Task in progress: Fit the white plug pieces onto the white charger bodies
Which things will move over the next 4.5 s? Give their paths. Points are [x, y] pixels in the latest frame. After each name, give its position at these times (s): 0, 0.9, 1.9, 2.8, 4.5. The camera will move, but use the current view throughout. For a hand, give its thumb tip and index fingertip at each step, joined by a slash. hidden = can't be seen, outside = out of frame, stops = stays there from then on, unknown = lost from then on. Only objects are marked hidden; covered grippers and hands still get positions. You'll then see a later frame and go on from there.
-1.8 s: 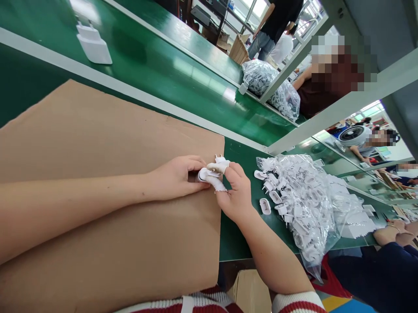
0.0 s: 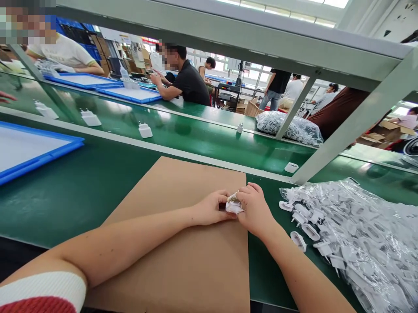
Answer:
white charger body: [231, 206] [232, 191] [144, 142] stops
white plug piece: [234, 203] [232, 183] [142, 138] stops
white plug piece: hidden [244, 195] [243, 195] [236, 191] [256, 191]
left hand: [238, 219]/[232, 216] [238, 195]/[235, 188] [244, 157]/[242, 158] [236, 195]/[239, 191] unknown
right hand: [241, 211]/[235, 210] [249, 189]/[246, 183] [257, 187]/[256, 181] [275, 202]/[271, 195] [253, 192]/[254, 184]

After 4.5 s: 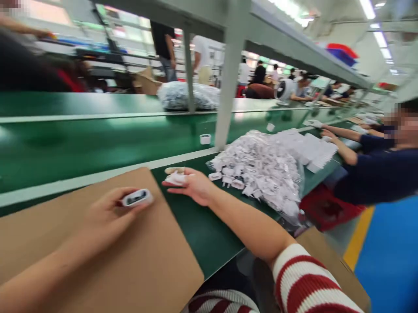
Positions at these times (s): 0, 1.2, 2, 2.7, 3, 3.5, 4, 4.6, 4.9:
white charger body: hidden [106, 227] [98, 235] [82, 241] [81, 241] [67, 248] [59, 258] [26, 171] [16, 164]
white plug piece: [176, 178] [108, 224] [108, 227] [96, 231] [80, 236] [65, 245] [75, 244] [21, 163] [7, 157]
white plug piece: hidden hidden [199, 199] [199, 199] [199, 199] [199, 199] [199, 199] [197, 197] [160, 194]
right hand: [167, 183]/[165, 174] [142, 214]/[136, 212] [154, 211]/[140, 212] [158, 214]/[148, 216] [156, 211]/[144, 213] [158, 212]/[143, 216] [158, 211]/[147, 213] [205, 198]/[193, 190] [157, 192]/[163, 180]

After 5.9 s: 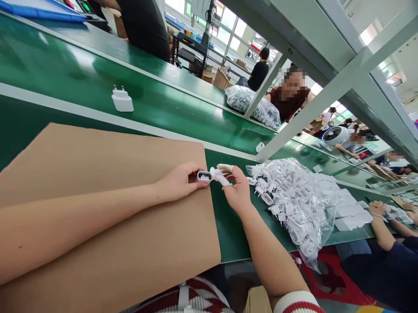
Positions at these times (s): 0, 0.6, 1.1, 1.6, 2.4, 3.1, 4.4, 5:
white charger body: [204, 177] [192, 181] [188, 177] [190, 177] [206, 182] [189, 114] [146, 110] [146, 110]
white plug piece: [216, 174] [209, 177] [196, 176] [197, 175] [205, 176] hidden [144, 101] [144, 101]
white charger body: [260, 147] [260, 147] [260, 147] [260, 147] [260, 147] [260, 147] [221, 182] [209, 180]
white plug piece: hidden hidden hidden hidden [238, 179] [221, 178] [223, 181] [219, 175]
left hand: [209, 183]/[207, 176] [206, 190]/[208, 174] [206, 187]/[200, 182] [205, 187]/[197, 182] [208, 185]/[203, 177] [195, 120]/[188, 101] [216, 191]/[211, 182] [215, 188]/[211, 184]
right hand: [220, 177]/[218, 167] [217, 179]/[214, 169] [209, 181]/[202, 177] [211, 184]/[202, 180] [245, 185]/[238, 177] [224, 182]/[221, 179] [226, 186]/[223, 178] [220, 174]/[218, 166]

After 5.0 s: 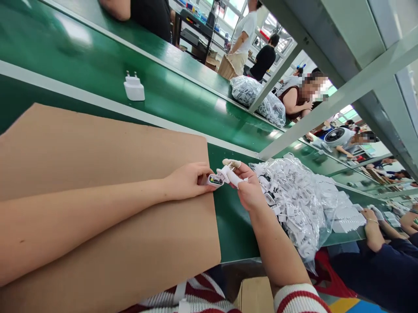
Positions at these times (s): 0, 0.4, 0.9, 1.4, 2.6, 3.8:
white charger body: [215, 180] [218, 179] [219, 179] [213, 179] [210, 187] [182, 102]
white plug piece: [224, 174] [238, 172] [227, 176] [217, 177] [215, 188] [182, 95]
left hand: [218, 186]/[214, 181] [217, 188]/[215, 179] [219, 186]/[213, 182] [217, 187]/[207, 184] [214, 170]/[212, 177] [185, 108]/[179, 102]
right hand: [225, 173]/[222, 163] [229, 172]/[234, 164] [228, 178]/[221, 169] [225, 181]/[216, 178] [226, 178]/[222, 166] [214, 174]/[211, 170]

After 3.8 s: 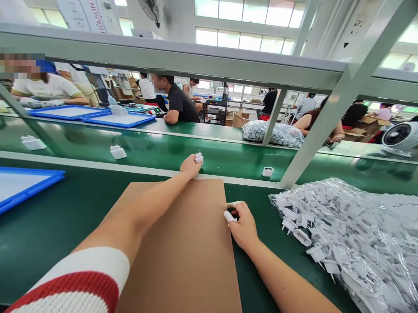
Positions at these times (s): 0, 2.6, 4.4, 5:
white charger body: [199, 160] [87, 152] stops
white plug piece: [199, 156] [82, 147] stops
white charger body: [268, 172] [268, 172] [202, 163] [200, 160]
left hand: [204, 162]/[200, 159] [240, 179]/[244, 172] [205, 168]/[199, 159] [201, 162]/[198, 159]
right hand: [228, 213]/[226, 209] [280, 220]/[280, 211] [295, 208]/[297, 208] [268, 224]/[261, 211]

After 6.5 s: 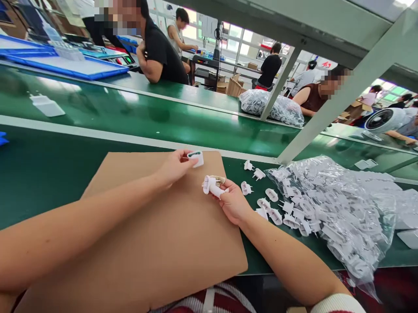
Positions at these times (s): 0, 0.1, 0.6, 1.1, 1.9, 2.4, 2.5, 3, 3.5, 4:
white charger body: [195, 158] [197, 169] [199, 186] [194, 187] [197, 187] [196, 187] [195, 187] [196, 188] [200, 188] [206, 190]
white plug piece: [209, 184] [209, 183] [216, 176] [207, 188] [203, 186] [203, 186] [202, 186] [204, 187] [207, 185] [209, 185]
left hand: [200, 157]/[196, 153] [202, 171]/[199, 165] [206, 194]/[207, 189] [203, 197]/[208, 185] [205, 194]/[204, 192] [205, 194]/[204, 194] [204, 194]/[203, 194] [205, 195]/[202, 194] [207, 195]/[203, 195] [208, 194]/[207, 193]
right hand: [206, 189]/[208, 179] [208, 186]/[209, 178] [214, 178]/[218, 168] [204, 192]/[211, 181] [211, 187]/[204, 182] [210, 188]/[201, 188] [209, 188]/[202, 190] [216, 189]/[205, 192] [214, 192]/[205, 190] [215, 193]/[210, 172]

